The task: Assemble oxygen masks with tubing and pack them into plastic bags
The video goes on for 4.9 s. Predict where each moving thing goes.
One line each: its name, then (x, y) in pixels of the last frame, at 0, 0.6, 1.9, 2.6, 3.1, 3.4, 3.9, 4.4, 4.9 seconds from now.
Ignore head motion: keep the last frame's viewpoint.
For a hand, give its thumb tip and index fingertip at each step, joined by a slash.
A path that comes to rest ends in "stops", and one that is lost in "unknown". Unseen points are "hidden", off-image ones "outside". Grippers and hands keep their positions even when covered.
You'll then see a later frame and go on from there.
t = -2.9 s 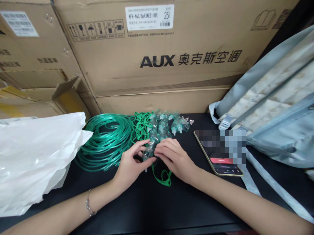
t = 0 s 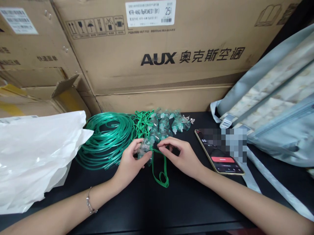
green elastic strap: (161, 176) (164, 171) (158, 189) (170, 190) (169, 196) (169, 198) (170, 198) (176, 201) (178, 203)
left hand: (152, 152)/(147, 143) (147, 146)/(143, 141) (142, 143)/(146, 139) (144, 145)/(146, 139) (145, 147)/(147, 140) (145, 147)/(146, 139) (150, 151)/(147, 139) (153, 156)/(149, 142) (154, 159)/(151, 144)
right hand: (160, 148)/(158, 148) (169, 157)/(169, 160) (158, 148)/(159, 145) (160, 154)/(160, 148) (164, 153)/(160, 154) (164, 151)/(158, 152) (160, 150)/(160, 157) (161, 152)/(162, 159) (161, 152)/(165, 160)

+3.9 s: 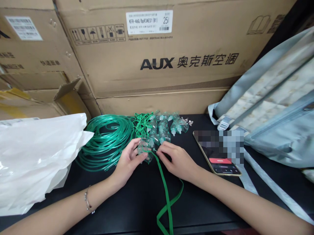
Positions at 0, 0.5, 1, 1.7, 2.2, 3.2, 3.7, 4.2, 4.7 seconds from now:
green elastic strap: (168, 199) (174, 202) (176, 204) (177, 204) (177, 203) (176, 201) (175, 200) (176, 201) (172, 200)
left hand: (149, 152)/(146, 141) (152, 157)/(148, 143) (153, 160)/(150, 146) (152, 161)/(149, 146) (152, 154)/(149, 143) (149, 153)/(146, 143) (152, 157)/(148, 144) (150, 156)/(150, 144) (149, 154)/(150, 145)
right hand: (159, 152)/(159, 158) (160, 153)/(161, 160) (160, 154)/(163, 161) (158, 150)/(165, 159) (160, 151)/(163, 160) (157, 152)/(159, 157) (159, 151)/(161, 159) (159, 148)/(156, 151) (157, 154)/(157, 157)

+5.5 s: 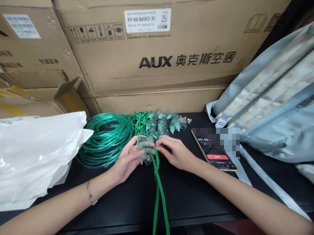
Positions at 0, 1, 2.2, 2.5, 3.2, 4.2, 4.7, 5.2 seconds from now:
clear green oxygen mask: (146, 148) (146, 149) (148, 149) (149, 149) (147, 147) (150, 155) (155, 155) (155, 155)
green elastic strap: (159, 189) (157, 185) (157, 186) (157, 187) (156, 189) (188, 176) (196, 185) (190, 187)
left hand: (146, 149)/(147, 138) (148, 151)/(148, 140) (149, 152)/(149, 140) (149, 152)/(149, 140) (149, 150)/(147, 139) (155, 158)/(148, 141) (154, 164)/(153, 142) (144, 185)/(147, 156)
right hand: (158, 147)/(158, 150) (156, 150)/(153, 149) (162, 149)/(161, 152) (162, 147)/(161, 150) (158, 146)/(156, 149) (164, 153)/(162, 156) (172, 154)/(169, 159) (177, 169)/(167, 154)

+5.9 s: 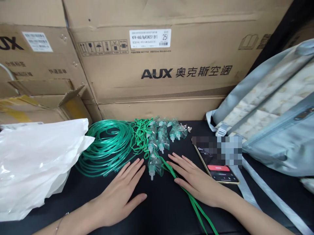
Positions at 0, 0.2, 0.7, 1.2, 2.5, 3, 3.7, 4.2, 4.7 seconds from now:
green oxygen tube: hidden hidden hidden hidden (113, 137) (114, 131) (117, 129) (124, 123) (98, 118)
right hand: (175, 180)/(166, 163) (175, 180)/(166, 163) (175, 180)/(166, 162) (175, 180)/(166, 162) (165, 170)/(155, 162) (158, 158)/(149, 152) (127, 130)/(123, 130) (120, 129)/(121, 108) (131, 161)/(122, 153)

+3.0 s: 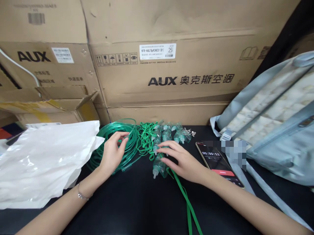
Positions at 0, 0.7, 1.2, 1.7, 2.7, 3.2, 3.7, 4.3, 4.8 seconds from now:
green oxygen tube: (123, 133) (125, 131) (133, 125) (114, 120) (133, 133) (142, 146) (144, 147) (135, 151) (139, 165)
left hand: (128, 138)/(130, 135) (125, 140)/(127, 139) (125, 143)/(121, 142) (113, 135)/(111, 132) (139, 150)/(138, 135) (148, 173)/(157, 161) (150, 171)/(155, 162) (139, 129)/(139, 116) (149, 141)/(154, 129)
right hand: (163, 159)/(154, 153) (133, 132)/(130, 133) (129, 131)/(129, 112) (137, 162)/(128, 154) (137, 118)/(139, 117) (133, 125)/(133, 122) (145, 133)/(141, 131) (145, 185)/(141, 163) (159, 166)/(155, 168)

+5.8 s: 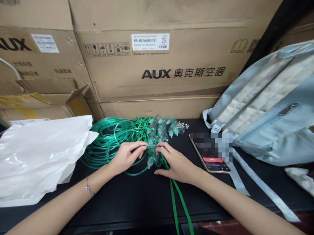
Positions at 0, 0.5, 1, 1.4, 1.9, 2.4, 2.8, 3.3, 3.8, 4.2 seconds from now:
clear green oxygen mask: (155, 157) (170, 167) (170, 141) (170, 145) (167, 148) (165, 151) (165, 152) (163, 152) (166, 148) (167, 151)
green elastic strap: (176, 193) (188, 203) (178, 185) (178, 183) (178, 187) (179, 190) (178, 191) stops
left hand: (145, 147)/(149, 148) (147, 149)/(150, 149) (146, 148)/(148, 147) (147, 149)/(149, 148) (148, 153)/(151, 150) (148, 154)/(146, 160) (150, 154)/(146, 163) (149, 155)/(148, 160) (148, 152)/(147, 153) (148, 154)/(145, 154)
right hand: (157, 173)/(155, 154) (173, 179)/(164, 156) (164, 153)/(167, 134) (164, 155)/(164, 138) (161, 158)/(161, 139) (163, 157)/(159, 143) (161, 157)/(159, 143) (160, 157)/(158, 144) (165, 158)/(162, 137) (163, 152)/(159, 145)

